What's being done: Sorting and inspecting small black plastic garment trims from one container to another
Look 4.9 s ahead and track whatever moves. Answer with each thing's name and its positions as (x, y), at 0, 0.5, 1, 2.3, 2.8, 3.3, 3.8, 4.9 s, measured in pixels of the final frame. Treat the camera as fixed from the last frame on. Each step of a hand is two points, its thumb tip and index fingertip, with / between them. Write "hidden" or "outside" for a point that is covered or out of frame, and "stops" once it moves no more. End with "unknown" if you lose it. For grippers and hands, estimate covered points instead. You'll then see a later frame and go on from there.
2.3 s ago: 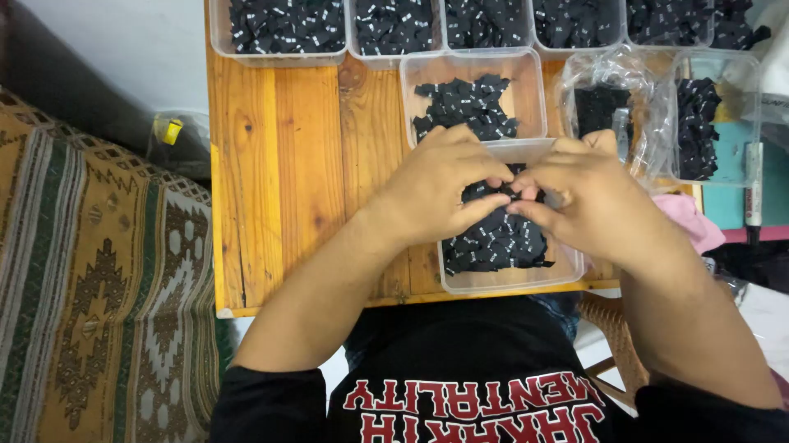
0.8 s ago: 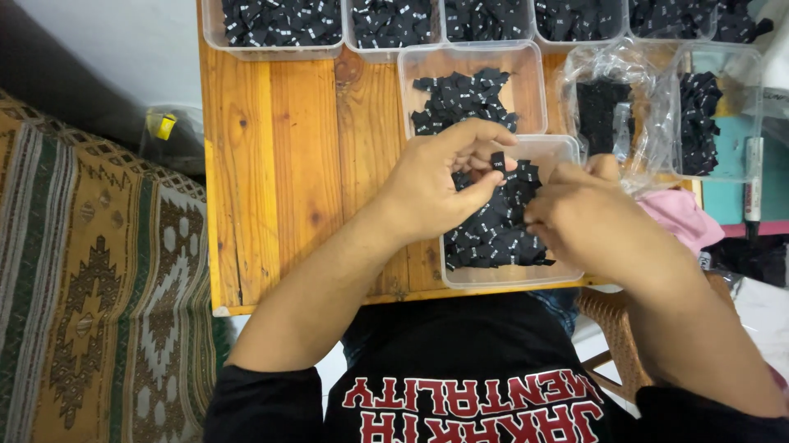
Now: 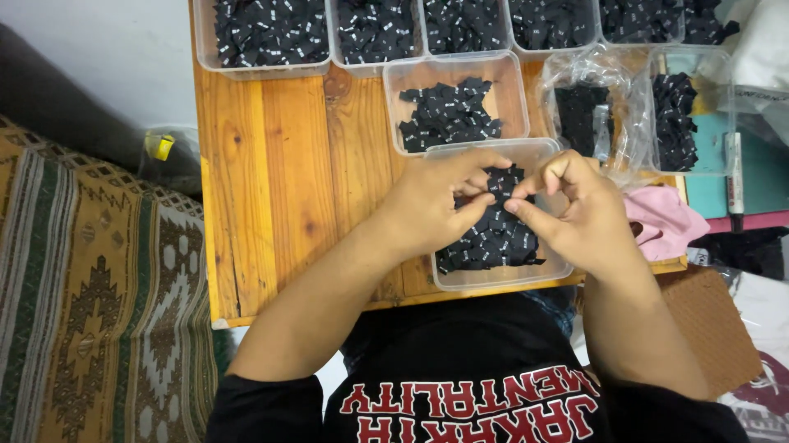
bunch of small black size labels: (496, 188) (496, 192) (494, 188) (500, 199) (491, 167) (473, 150) (474, 149) (486, 156)
left hand: (487, 194)/(506, 165) (489, 198)/(511, 168) (489, 197)/(497, 184) (493, 196)/(503, 155) (482, 178)/(488, 136) (466, 149)/(465, 112) (470, 153)/(467, 114) (491, 174)/(478, 117)
right hand: (510, 206)/(549, 199) (501, 205)/(539, 199) (518, 249)/(525, 234) (510, 210)/(509, 208) (514, 201)/(514, 188) (458, 215)/(455, 204) (442, 205)/(457, 203) (511, 194)/(488, 162)

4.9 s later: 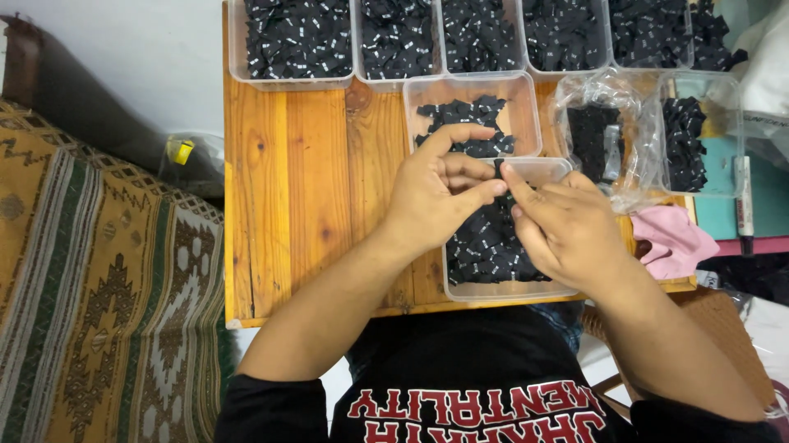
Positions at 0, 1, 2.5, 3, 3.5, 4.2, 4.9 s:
bunch of small black size labels: (499, 169) (512, 193) (515, 205) hidden hidden (510, 199) (476, 170)
single small black size label: hidden (525, 195) (521, 205) (546, 202) (557, 205) (516, 203) hidden
left hand: (504, 186)/(493, 131) (512, 207)/(502, 145) (516, 223)/(514, 155) unknown
right hand: (522, 205)/(502, 174) (529, 198)/(527, 199) (521, 215)/(536, 208) (546, 213)/(566, 203) (555, 214)/(586, 182) (523, 206)/(526, 195) (514, 201)/(520, 206)

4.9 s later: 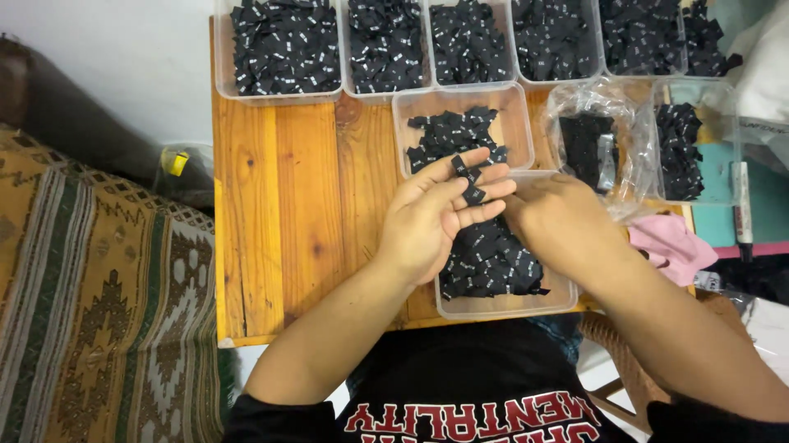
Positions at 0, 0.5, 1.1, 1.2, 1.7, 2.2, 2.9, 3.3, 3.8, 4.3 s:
bunch of small black size labels: (469, 181) (458, 174) (470, 190) (469, 195) stops
left hand: (463, 181)/(486, 155) (452, 178)/(472, 148) (445, 181)/(482, 158) (444, 174)/(491, 160) (451, 173)/(498, 176) (469, 189)/(493, 172) (469, 196)/(496, 169) (462, 208)/(496, 168) (461, 196)/(501, 168) (472, 195)/(491, 162)
right hand: (509, 210)/(516, 214) (496, 205)/(508, 212) (501, 195)/(488, 181) (480, 204)/(472, 195) (534, 183)/(530, 168) (468, 228)/(466, 218) (470, 226)/(466, 224) (473, 222)/(470, 209) (467, 221)/(467, 223) (540, 204)/(535, 204)

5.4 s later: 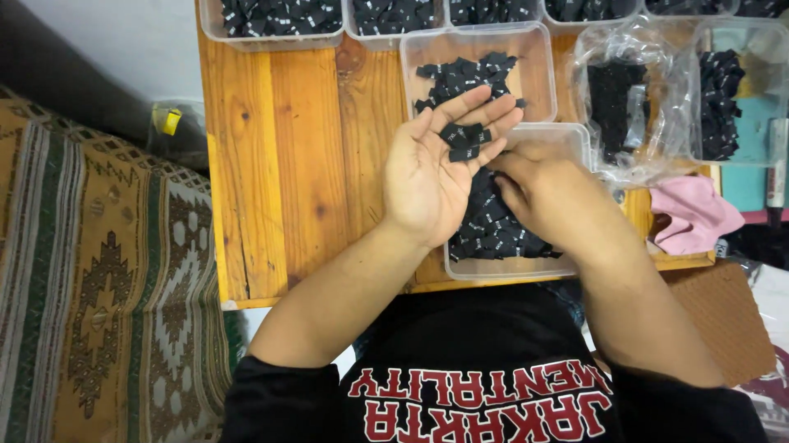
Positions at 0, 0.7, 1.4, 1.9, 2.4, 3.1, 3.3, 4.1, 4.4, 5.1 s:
right hand: (501, 184)/(492, 167) (542, 166)/(547, 180) (534, 187)/(529, 162) (483, 262)/(463, 197) (488, 239)/(466, 214) (555, 242)/(479, 202) (511, 219)/(463, 211) (528, 182)/(494, 158) (566, 244)/(563, 258) (502, 209)/(469, 196)

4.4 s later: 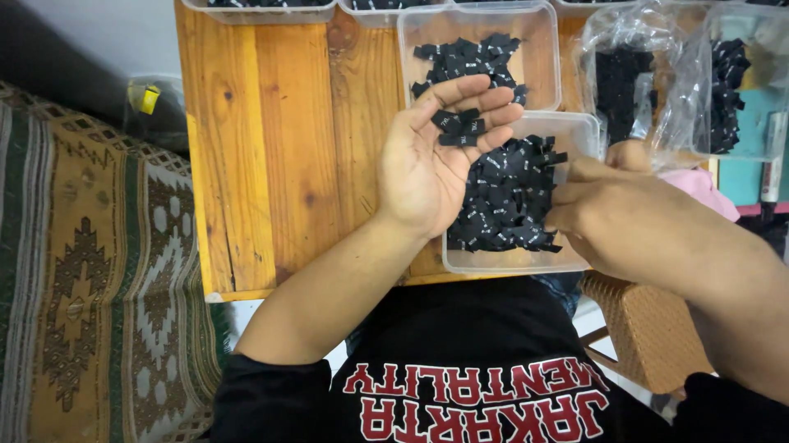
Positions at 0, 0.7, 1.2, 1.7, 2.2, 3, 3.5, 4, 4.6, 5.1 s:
bunch of small black size labels: (459, 127) (460, 128) (459, 127) (457, 125) (456, 123) (457, 121) (458, 122) (470, 129) (490, 145) (499, 141)
left hand: (429, 101)/(485, 84) (430, 100)/(486, 86) (428, 101)/(485, 83) (427, 99)/(482, 83) (425, 99)/(482, 83) (424, 98)/(483, 81) (426, 98)/(484, 82) (450, 95)/(503, 90) (494, 135)/(525, 109) (513, 141)/(529, 114)
right hand: (567, 238)/(563, 252) (503, 201)/(469, 186) (506, 257)/(500, 261) (514, 183)/(507, 171) (486, 188)/(476, 176) (495, 167)/(490, 167) (478, 186)/(474, 188) (522, 159)/(525, 160) (541, 149)/(547, 148) (540, 145)/(534, 130)

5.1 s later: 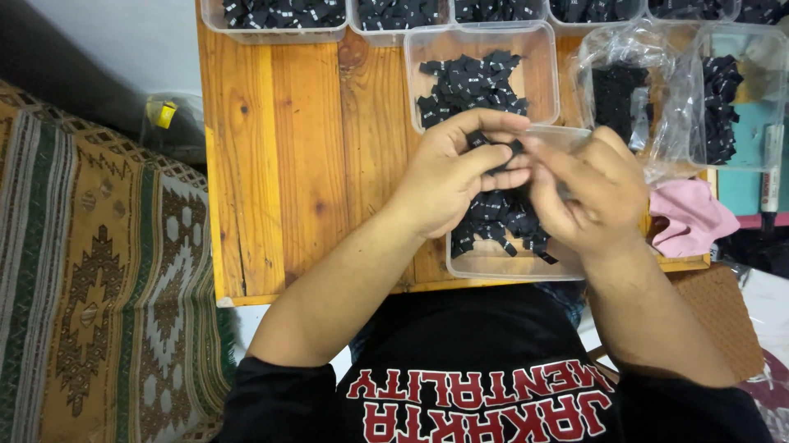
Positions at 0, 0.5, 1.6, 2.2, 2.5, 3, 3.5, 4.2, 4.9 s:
bunch of small black size labels: (499, 151) (478, 137) (497, 160) (482, 136) (482, 138) (483, 141) (488, 147) (487, 155) (484, 146)
left hand: (512, 151)/(527, 126) (471, 125)/(498, 109) (492, 144)/(524, 123) (513, 154)/(513, 112) (492, 135)/(508, 103) (494, 130)/(508, 109) (493, 125)/(508, 115) (528, 166)/(529, 155) (525, 162)/(523, 135)
right hand: (539, 155)/(532, 140) (488, 207)/(477, 198) (524, 163)/(514, 164) (536, 166)/(524, 172) (510, 189)/(496, 182) (503, 212)/(516, 193) (507, 194)/(513, 195) (545, 180)/(544, 178) (560, 196)/(565, 193)

